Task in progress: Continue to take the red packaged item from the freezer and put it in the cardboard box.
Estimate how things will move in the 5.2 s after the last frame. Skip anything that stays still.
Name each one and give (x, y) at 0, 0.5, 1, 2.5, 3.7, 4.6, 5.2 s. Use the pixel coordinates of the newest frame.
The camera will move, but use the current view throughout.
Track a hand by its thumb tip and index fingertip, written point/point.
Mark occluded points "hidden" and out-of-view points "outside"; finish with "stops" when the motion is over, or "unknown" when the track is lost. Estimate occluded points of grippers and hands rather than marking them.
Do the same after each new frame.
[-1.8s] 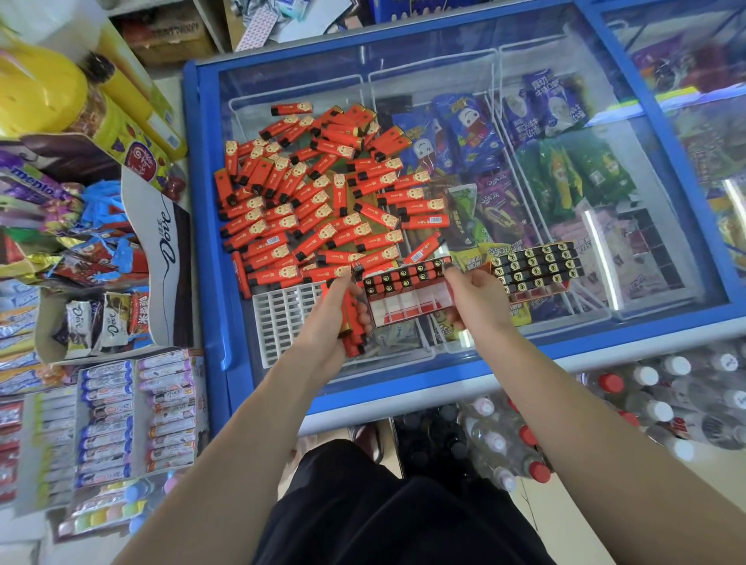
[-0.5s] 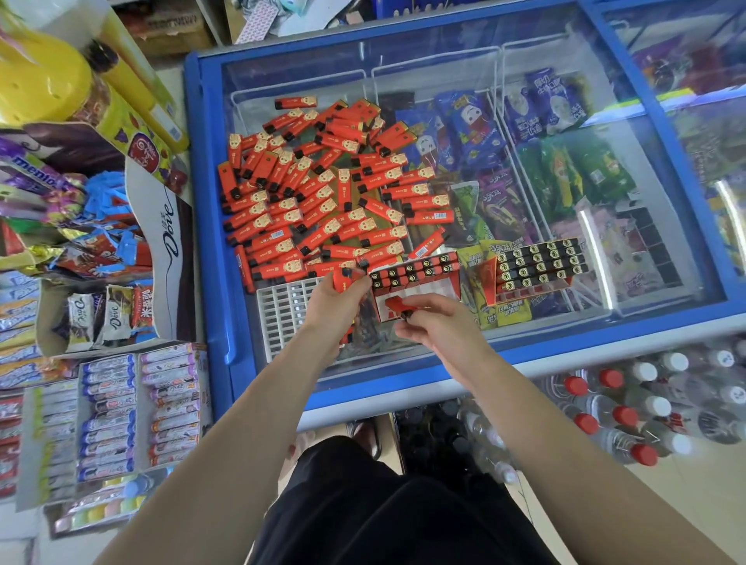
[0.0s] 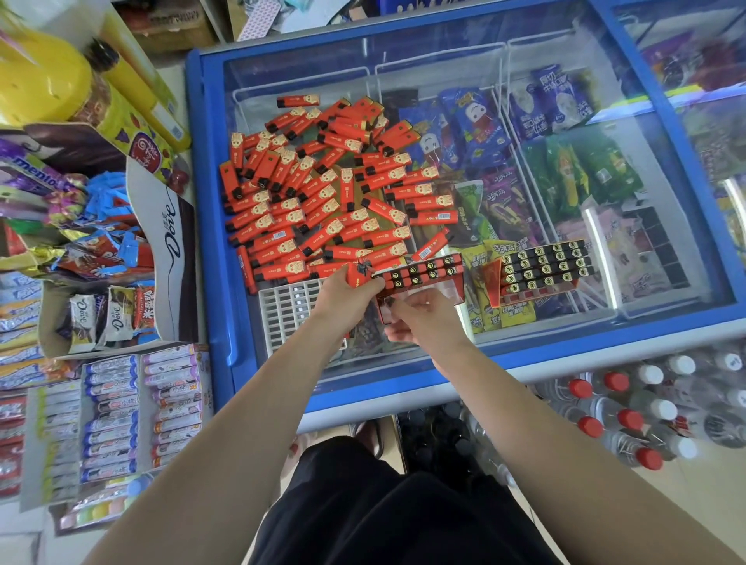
bunch of red lighters: (357, 282) (348, 314) (364, 329) (355, 319) (364, 330) (356, 348) (355, 349)
red lighter: hidden hidden (378, 311) (407, 292) hidden hidden hidden
red lighter: hidden hidden hidden hidden (377, 314) (434, 290) (426, 288)
left hand: (383, 275)/(375, 275) (354, 281)/(375, 285) (371, 297)/(396, 303) (381, 291)/(373, 317) (371, 275)/(389, 318) (383, 291)/(377, 309) (383, 291)/(379, 308)
right hand: (389, 307)/(399, 307) (382, 310)/(388, 315) (390, 307)/(386, 303) (414, 291)/(416, 289) (379, 330)/(378, 308) (438, 298)/(434, 283) (422, 287)/(424, 286)

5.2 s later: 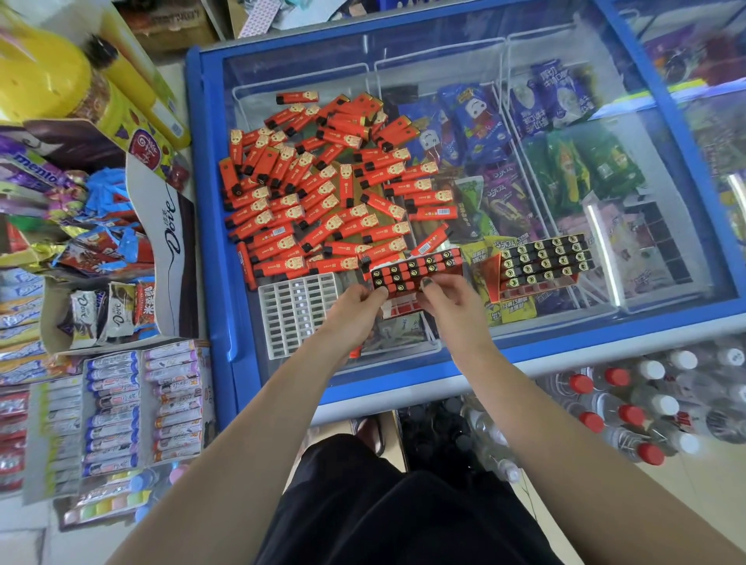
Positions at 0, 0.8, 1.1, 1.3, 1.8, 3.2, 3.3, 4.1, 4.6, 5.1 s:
red lighter: hidden (372, 326) (418, 305) (447, 291) (447, 281) (433, 277) (433, 277) (433, 277) (433, 277) hidden
small bunch of red lighters: hidden hidden hidden hidden hidden hidden hidden (276, 150) (298, 145) (365, 215)
handful of red lighters: hidden hidden hidden hidden hidden (349, 98) (349, 98) (338, 109) (356, 131) (398, 208)
left hand: (382, 286)/(378, 303) (367, 305)/(376, 300) (375, 290)/(370, 296) (387, 282)/(367, 282) (389, 283)/(373, 280) (281, 175)/(274, 165) (274, 165)/(265, 153) (274, 152)/(261, 143) (313, 144)/(308, 145) (391, 189)/(378, 200)
right hand: (421, 281)/(423, 281) (389, 333)/(389, 335) (437, 308)/(429, 302) (467, 287)/(454, 279) (431, 289)/(436, 274) (357, 179)/(355, 157) (361, 164)/(356, 143) (346, 136)/(355, 114) (344, 129)/(353, 122) (390, 192)/(386, 193)

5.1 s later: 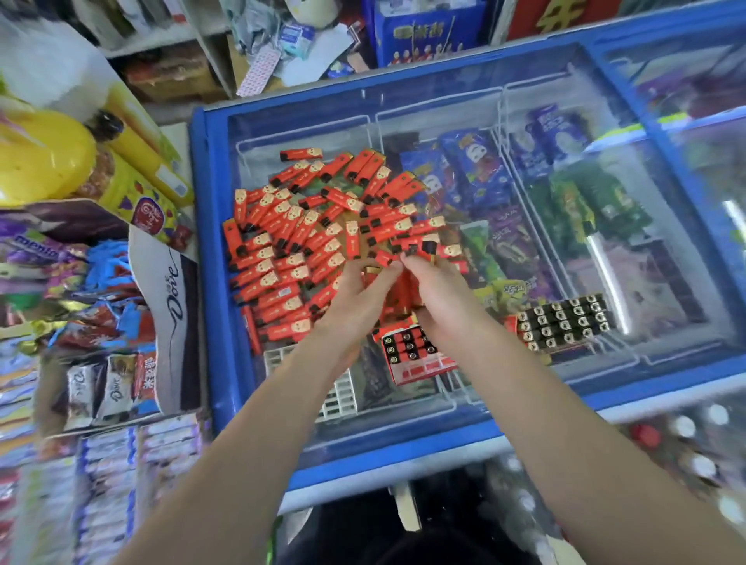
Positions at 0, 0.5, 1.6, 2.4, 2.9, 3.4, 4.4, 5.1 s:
red cardboard lighter box: (414, 353) (414, 353) (414, 353) (431, 346) (428, 343) (430, 346) (433, 352) (433, 352)
small bunch of red lighters: (375, 283) (424, 336) (437, 415) (398, 411) (404, 386) (399, 388) (398, 391) (417, 389)
handful of red lighters: (410, 280) (474, 328) (533, 401) (511, 352) (499, 348) (510, 346) (447, 395) (472, 385)
left hand: (402, 258)/(387, 265) (429, 312)/(435, 312) (457, 389)/(457, 386) (403, 378)/(397, 376) (407, 384)/(397, 379) (401, 389)/(394, 380) (408, 408)/(409, 391) (407, 402)/(411, 387)
right hand: (401, 259)/(396, 259) (447, 312)/(435, 307) (487, 382)/(485, 387) (481, 346)/(491, 358) (472, 340)/(483, 331) (478, 345)/(489, 352) (413, 392)/(424, 398) (438, 378)/(433, 379)

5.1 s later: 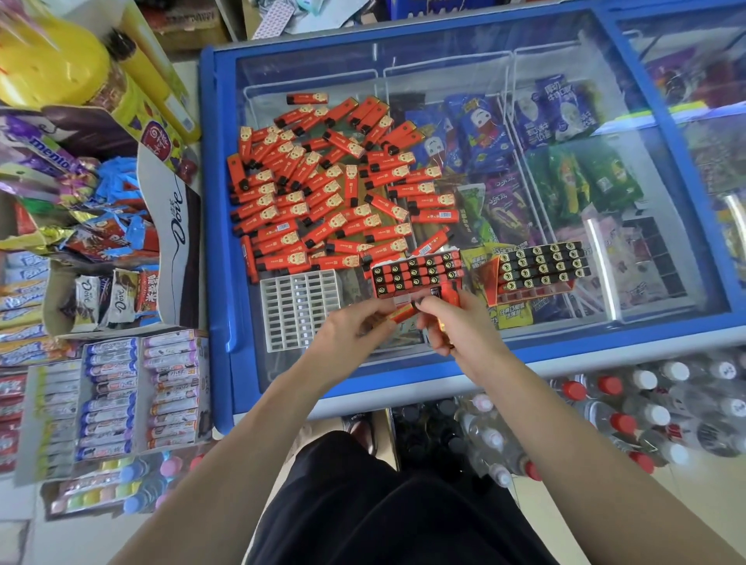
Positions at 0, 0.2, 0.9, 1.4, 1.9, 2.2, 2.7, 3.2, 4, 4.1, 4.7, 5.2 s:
handful of red lighters: (449, 301) (445, 308) (422, 301) (423, 316) (432, 319) (442, 317) (444, 297) (433, 300) (458, 296) (453, 296) (432, 297) (427, 295)
left hand: (390, 326)/(395, 315) (381, 319)/(389, 307) (385, 297)/(372, 286) (383, 296)/(374, 288) (414, 330)/(395, 318) (398, 332)/(395, 324) (395, 306)/(372, 295) (397, 293)/(375, 289) (397, 286)/(372, 289) stops
right hand: (420, 303)/(415, 303) (418, 306)/(413, 308) (397, 304)/(405, 312) (407, 297)/(400, 300) (411, 299)/(403, 292) (419, 291)/(408, 293) (426, 302)/(419, 293) (412, 303)/(408, 296) (439, 301)/(438, 288) (438, 303)/(433, 288) (435, 303)/(429, 293) (428, 297)/(430, 298)

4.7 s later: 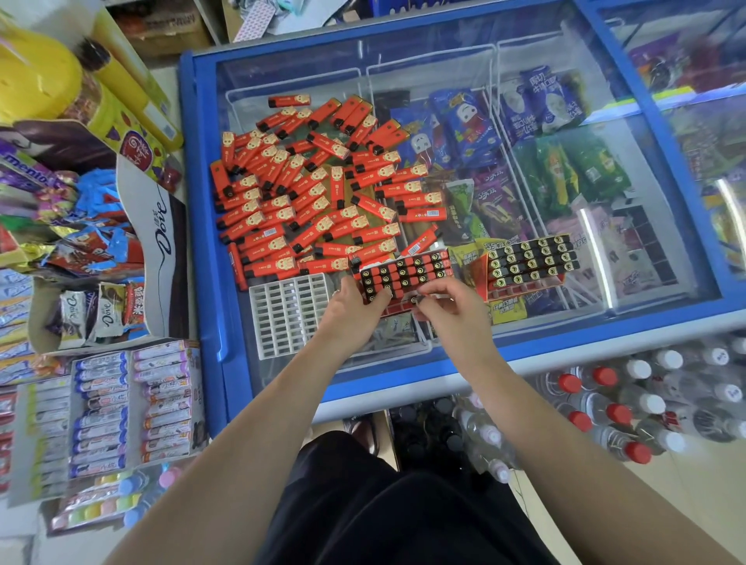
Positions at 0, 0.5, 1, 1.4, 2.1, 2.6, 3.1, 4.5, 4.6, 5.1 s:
bunch of red and gold lighters: hidden hidden hidden (334, 100) (345, 100) (359, 107) (366, 104) (383, 271) (384, 285) (381, 321)
handful of red lighters: hidden hidden hidden (382, 126) (379, 123) (395, 128) (397, 126) (434, 251) (436, 259) (454, 297)
left hand: (387, 286)/(365, 290) (386, 286)/(363, 290) (381, 270)/(354, 272) (343, 173)/(329, 144) (348, 117)/(330, 97) (360, 123)/(363, 93) (357, 131)/(364, 101) (414, 278)/(395, 259) (413, 291)/(393, 272) (403, 329)/(388, 306)
right hand: (424, 303)/(418, 293) (418, 298)/(420, 298) (415, 273)/(434, 293) (395, 191)/(389, 149) (395, 151)/(377, 122) (408, 141)/(405, 117) (407, 141)/(406, 127) (416, 229)/(401, 233) (424, 246)/(412, 255) (436, 290)/(441, 304)

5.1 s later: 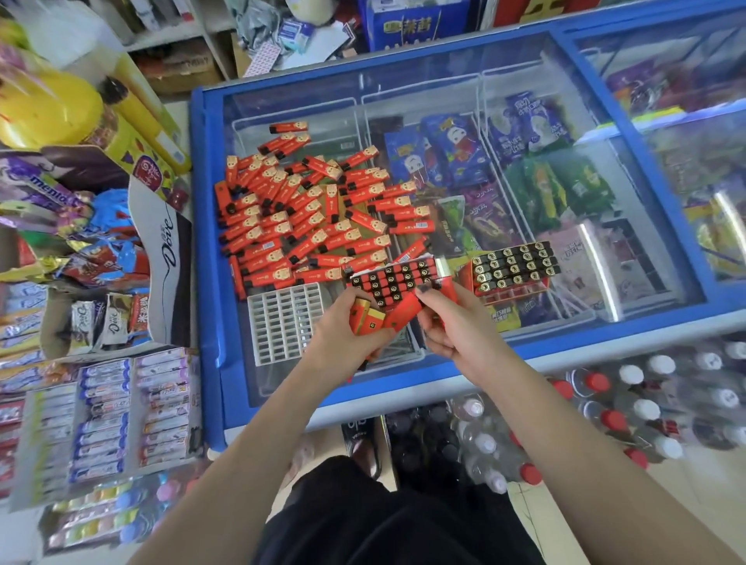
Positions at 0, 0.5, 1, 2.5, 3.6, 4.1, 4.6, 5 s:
bunch of red and gold lighters: (366, 320) (362, 337) (344, 313) (347, 319) (345, 323) (351, 330) (349, 332) (342, 351)
handful of red lighters: (434, 296) (445, 311) (456, 293) (449, 296) (437, 290) hidden hidden hidden
red lighter: hidden hidden hidden hidden hidden hidden (360, 323) (384, 319)
left hand: (390, 331)/(375, 309) (389, 329)/(377, 317) (369, 300)/(350, 297) (366, 298)/(351, 301) (368, 300)/(352, 304) (366, 303)/(361, 309) (352, 305)/(360, 312) (349, 319)/(354, 322)
right hand: (419, 291)/(424, 305) (435, 317)/(424, 312) (431, 293)/(438, 305) (447, 286)/(438, 294) (435, 292)/(430, 284) (436, 282)/(439, 306) (363, 340)/(370, 332) (399, 330)/(394, 315)

